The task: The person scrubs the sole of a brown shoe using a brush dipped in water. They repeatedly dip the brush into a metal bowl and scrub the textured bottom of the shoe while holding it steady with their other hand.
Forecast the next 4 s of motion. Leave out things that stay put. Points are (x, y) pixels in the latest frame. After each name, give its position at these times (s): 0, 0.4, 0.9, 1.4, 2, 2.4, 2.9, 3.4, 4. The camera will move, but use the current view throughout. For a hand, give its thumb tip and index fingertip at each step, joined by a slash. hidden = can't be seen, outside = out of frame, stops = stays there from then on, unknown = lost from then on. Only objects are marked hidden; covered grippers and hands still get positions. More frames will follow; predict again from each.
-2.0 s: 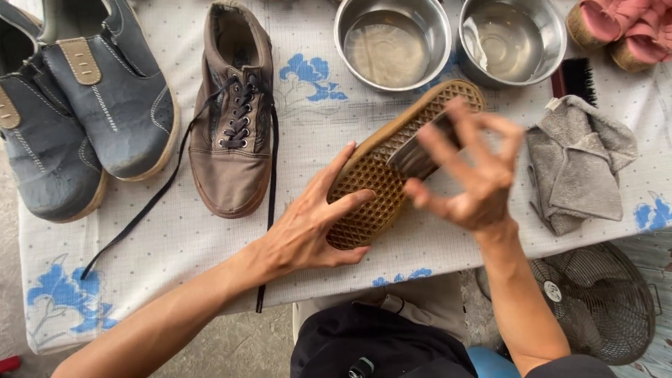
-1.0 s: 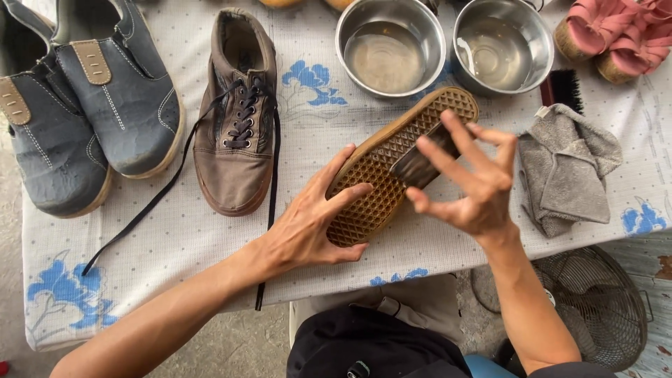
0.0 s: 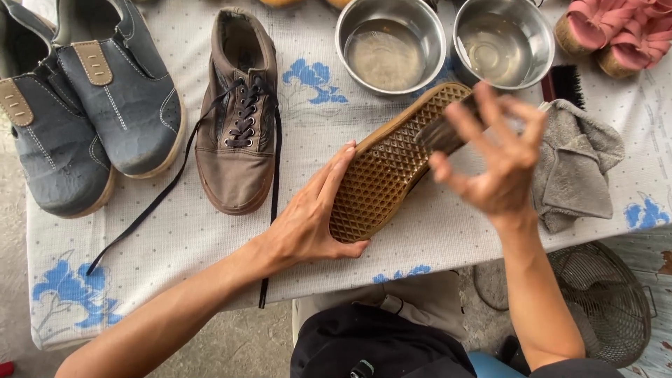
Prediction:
dark wooden scrub brush: (455, 126) (481, 83) (461, 87) (443, 100) (452, 94) (459, 84) (468, 88) (496, 92) (497, 108)
right hand: (433, 154)/(457, 100) (440, 118)/(470, 64) (427, 118)/(456, 68) (415, 129)/(443, 75) (424, 124)/(450, 73) (428, 111)/(455, 62) (435, 125)/(459, 70) (455, 127)/(484, 75) (461, 151)/(481, 95)

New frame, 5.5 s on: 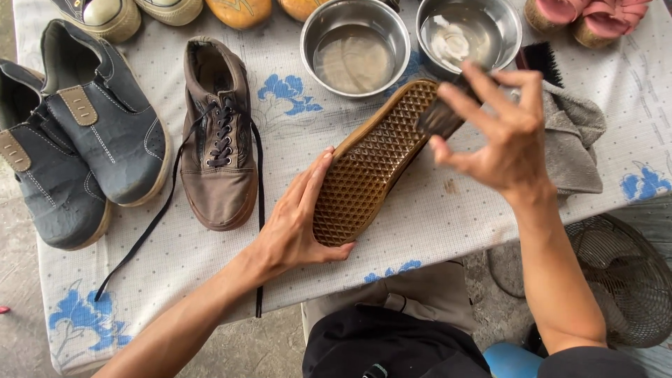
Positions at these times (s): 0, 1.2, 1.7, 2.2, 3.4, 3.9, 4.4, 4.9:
dark wooden scrub brush: (453, 105) (430, 78) (399, 105) (367, 137) (389, 135) (433, 104) (422, 105) (458, 85)
right hand: (424, 146)/(442, 88) (396, 120)/(425, 61) (369, 144)/(393, 88) (349, 169)/(368, 114) (372, 166)/(385, 110) (402, 142)/(427, 88) (396, 146)/(407, 94) (423, 129)/(443, 75)

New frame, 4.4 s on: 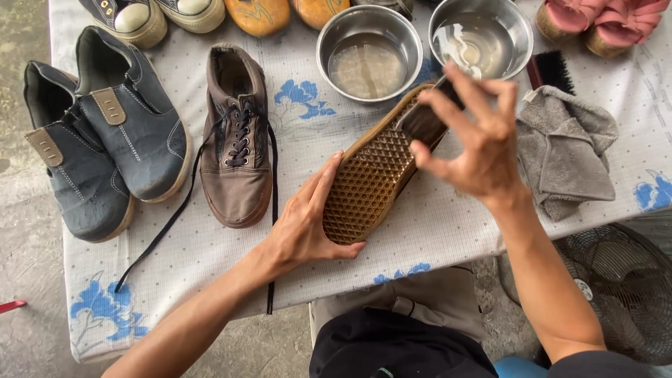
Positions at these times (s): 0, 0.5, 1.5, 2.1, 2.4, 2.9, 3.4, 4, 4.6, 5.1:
dark wooden scrub brush: (434, 110) (469, 92) (441, 75) (446, 68) (452, 65) (434, 93) (447, 83) (430, 98) (437, 97) (458, 77)
right hand: (407, 149)/(419, 100) (435, 134)/(455, 83) (406, 112)/(428, 65) (416, 107)/(431, 56) (416, 99)/(443, 45) (413, 128)/(430, 76) (417, 117)/(442, 68) (402, 129)/(425, 78) (414, 130)/(435, 79) (423, 112)/(449, 63)

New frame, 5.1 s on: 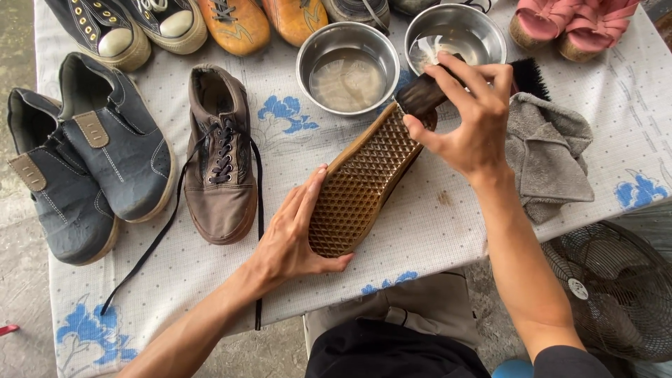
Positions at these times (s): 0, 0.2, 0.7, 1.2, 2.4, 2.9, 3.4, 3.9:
dark wooden scrub brush: (430, 88) (426, 100) (426, 113) (432, 104) (393, 155) (423, 115) (405, 128) (402, 126)
right hand: (400, 123)/(422, 74) (402, 136)/(418, 85) (414, 152)/(418, 94) (415, 148)/(417, 96) (390, 197)/(380, 141) (398, 165)/(407, 105) (390, 169)/(395, 113) (389, 163)/(393, 106)

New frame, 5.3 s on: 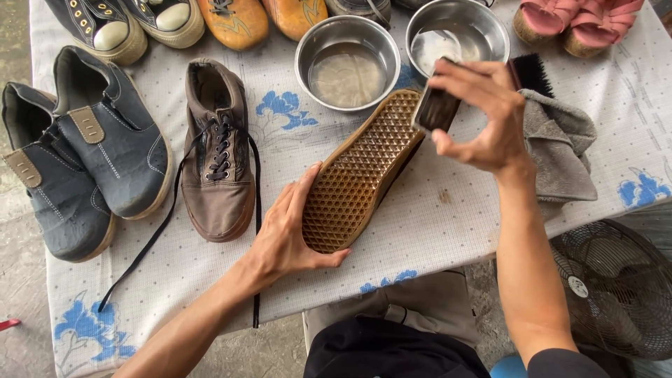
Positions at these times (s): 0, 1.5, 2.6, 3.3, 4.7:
brown sneaker with waffle sole: (360, 172) (369, 176) (371, 175) stops
dark wooden scrub brush: (441, 98) (453, 89) (484, 92) (467, 89) (474, 89)
left hand: (346, 255)/(312, 165) (355, 257)/(325, 170) (355, 256)/(323, 175) (356, 257)/(326, 174) (358, 257)/(329, 177)
right hand: (432, 135)/(431, 85) (418, 94)/(437, 76) (454, 100)/(480, 75) (432, 108)/(451, 73) (447, 106)/(464, 77)

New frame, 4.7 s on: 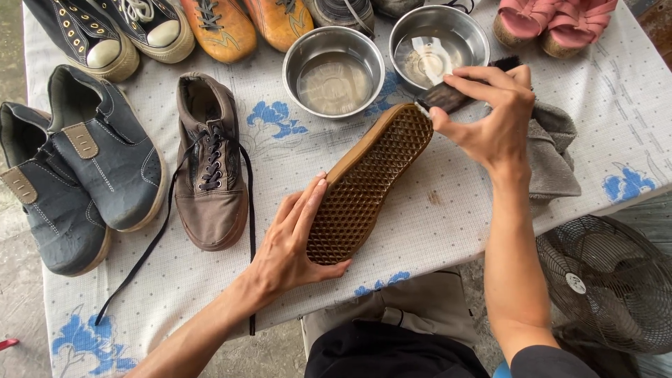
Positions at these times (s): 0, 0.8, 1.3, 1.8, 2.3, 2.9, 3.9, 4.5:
brown sneaker with waffle sole: (364, 183) (359, 178) (356, 177) (347, 177) stops
dark wooden scrub brush: (456, 92) (460, 103) (449, 96) (391, 133) (382, 141) (376, 153) (383, 132) (398, 121)
left hand: (352, 261)/(320, 183) (347, 259)/(313, 179) (345, 259)/(308, 176) stops
right hand: (430, 110)/(446, 81) (438, 127)/(447, 92) (424, 133)/(435, 86) (380, 179)/(376, 123) (370, 184)/(370, 131) (371, 197)/(363, 144) (368, 174)/(371, 123) (378, 160)/(388, 109)

